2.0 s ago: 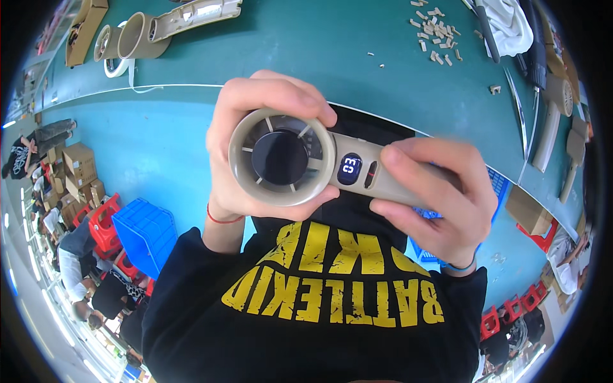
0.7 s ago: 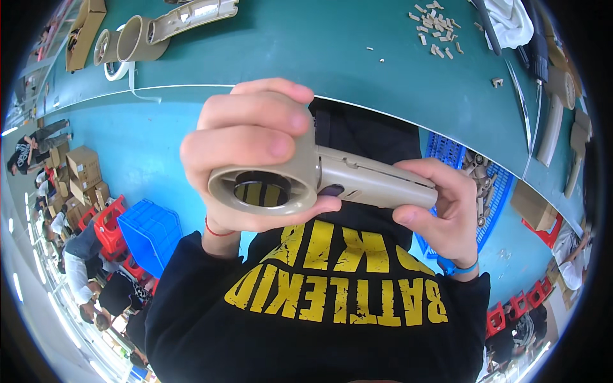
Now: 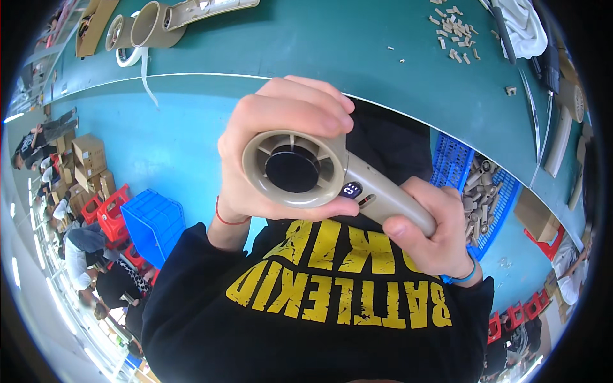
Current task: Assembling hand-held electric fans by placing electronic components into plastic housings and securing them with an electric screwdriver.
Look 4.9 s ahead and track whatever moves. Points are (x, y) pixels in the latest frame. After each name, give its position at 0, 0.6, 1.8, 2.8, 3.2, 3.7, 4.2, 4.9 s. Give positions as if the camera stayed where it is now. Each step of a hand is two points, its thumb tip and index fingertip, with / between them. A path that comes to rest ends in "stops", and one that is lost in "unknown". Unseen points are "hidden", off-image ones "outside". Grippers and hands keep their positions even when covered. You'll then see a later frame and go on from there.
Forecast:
beige hand-held fan with display: (347, 182) (354, 214) outside outside outside outside (369, 10) (376, 22)
left hand: (349, 217)/(324, 123) (414, 235)/(391, 195) unknown
right hand: (379, 229)/(391, 214) (401, 216)/(406, 189) (400, 76)/(402, 52) unknown

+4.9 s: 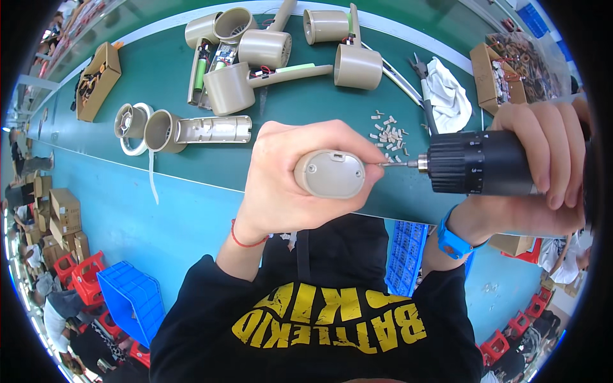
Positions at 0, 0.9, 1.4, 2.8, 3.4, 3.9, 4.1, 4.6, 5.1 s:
beige hand-held fan with display: (326, 172) (362, 177) (367, 172) (300, 199) (340, 205) (341, 218) (348, 218) (363, 209) (381, 213)
black electric screwdriver: (517, 161) (536, 212) (544, 203) (473, 162) (529, 178) (530, 217) (527, 218) (542, 243) (537, 251)
left hand: (364, 174)/(374, 160) (386, 190)/(385, 178) (392, 187)/(395, 176) (340, 201)/(351, 171) (382, 200)/(394, 182) (392, 213)/(398, 199) (390, 215)/(399, 196) (404, 219)/(392, 206) (400, 217)/(396, 207)
right hand: (584, 193)/(582, 145) (570, 207)/(579, 159) (573, 199)/(584, 149) (504, 160)/(514, 121) unknown

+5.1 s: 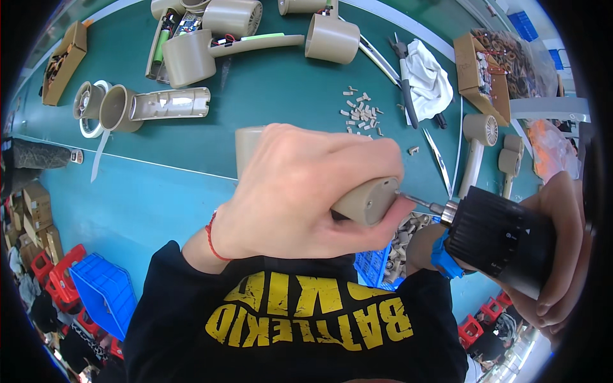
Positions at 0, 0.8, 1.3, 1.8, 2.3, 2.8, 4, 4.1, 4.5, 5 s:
beige hand-held fan with display: (354, 198) (353, 192) (225, 157) (260, 165) (297, 179) (313, 221) (305, 197) (307, 192) stops
black electric screwdriver: (522, 244) (522, 232) (537, 157) (452, 86) (466, 98) stops
left hand: (376, 203)/(373, 192) (374, 195)/(371, 187) (158, 42)/(215, 82) (154, 49)/(218, 44) (158, 56)/(240, 49) (185, 89)/(287, 110) (203, 87)/(297, 98) (214, 85)/(304, 98) (218, 84)/(303, 95) (241, 75)/(321, 96)
right hand: (548, 286)/(555, 258) (530, 303)/(546, 272) (574, 165)/(565, 125) (446, 90)/(458, 72) (345, 283)/(347, 149) (364, 317)/(347, 187) (346, 293)/(336, 186) (343, 290)/(336, 183) (333, 281)/(331, 178) (301, 274)/(336, 180)

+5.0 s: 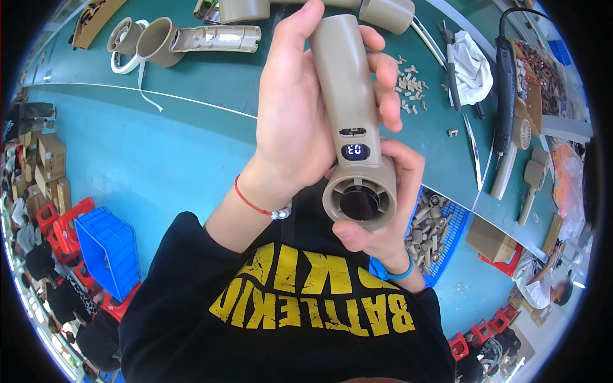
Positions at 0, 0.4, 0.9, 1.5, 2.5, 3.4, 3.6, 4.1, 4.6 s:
beige hand-held fan with display: (352, 131) (357, 129) (381, 128) (382, 127) (400, 52) (351, 91) (357, 100) (355, 104) (354, 108)
black electric screwdriver: (505, 94) (505, 94) (505, 94) (505, 94) (505, 94) hidden (576, 163) (560, 174) (552, 186)
left hand: (307, 4)/(383, 40) (310, 10)/(386, 44) (295, 4)/(401, 37) (298, 7)/(392, 35) (442, 35)/(430, 47) (432, 124)/(420, 100) (428, 136)/(421, 110) (425, 141)/(421, 114) (417, 143)/(412, 124)
right hand: (328, 235)/(379, 140) (319, 206)/(386, 144) (462, 175)/(375, 128) (433, 158)/(354, 139) (442, 146)/(454, 125) unknown

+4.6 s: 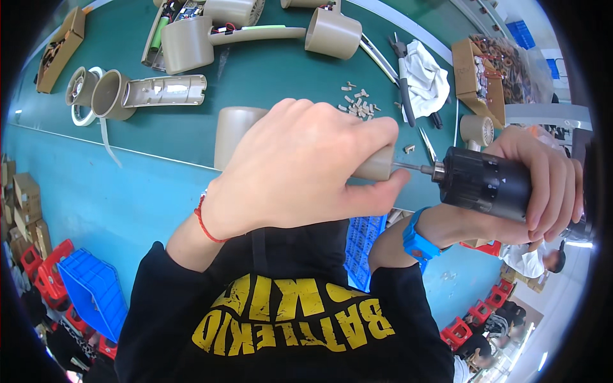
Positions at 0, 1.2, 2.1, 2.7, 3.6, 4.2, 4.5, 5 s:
beige hand-held fan with display: (305, 151) (265, 134) (290, 161) (282, 149) (289, 111) (383, 172) (400, 202) (388, 218)
black electric screwdriver: (517, 190) (499, 167) (492, 216) (490, 194) (462, 84) (466, 88) stops
left hand: (370, 176)/(362, 159) (328, 146)/(332, 122) (362, 195)/(348, 168) (350, 163)/(349, 145) (335, 132)/(349, 89) (342, 229)/(380, 117) (376, 246)/(375, 178) (373, 243)/(373, 210)
right hand: (574, 205)/(566, 211) (546, 210)/(525, 131) (552, 249)/(544, 249) (543, 234)/(545, 202) (469, 72)/(472, 69) (502, 163)/(485, 99) (505, 159)/(488, 164) (471, 164)/(465, 174)

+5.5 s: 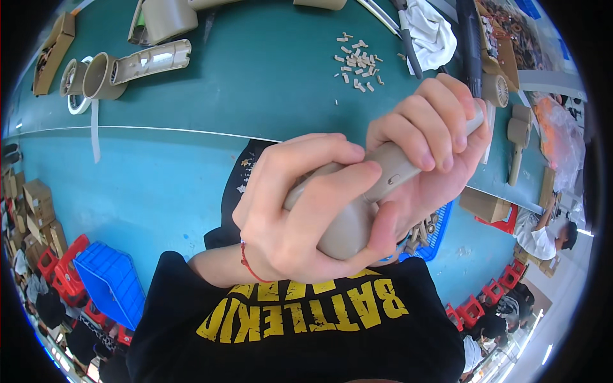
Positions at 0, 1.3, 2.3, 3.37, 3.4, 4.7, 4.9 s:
beige hand-held fan with display: (385, 172) outside (267, 22) (277, 221) (278, 215) (316, 173) (338, 160)
black electric screwdriver: (469, 46) (469, 46) (469, 46) (504, 13) (489, 6) hidden (582, 182)
left hand: (369, 202)/(361, 162) outside/(304, 27) outside/(290, 50) (277, 234)/(297, 220) (280, 225)/(296, 217) (371, 161)/(372, 143) (365, 156)/(364, 139)

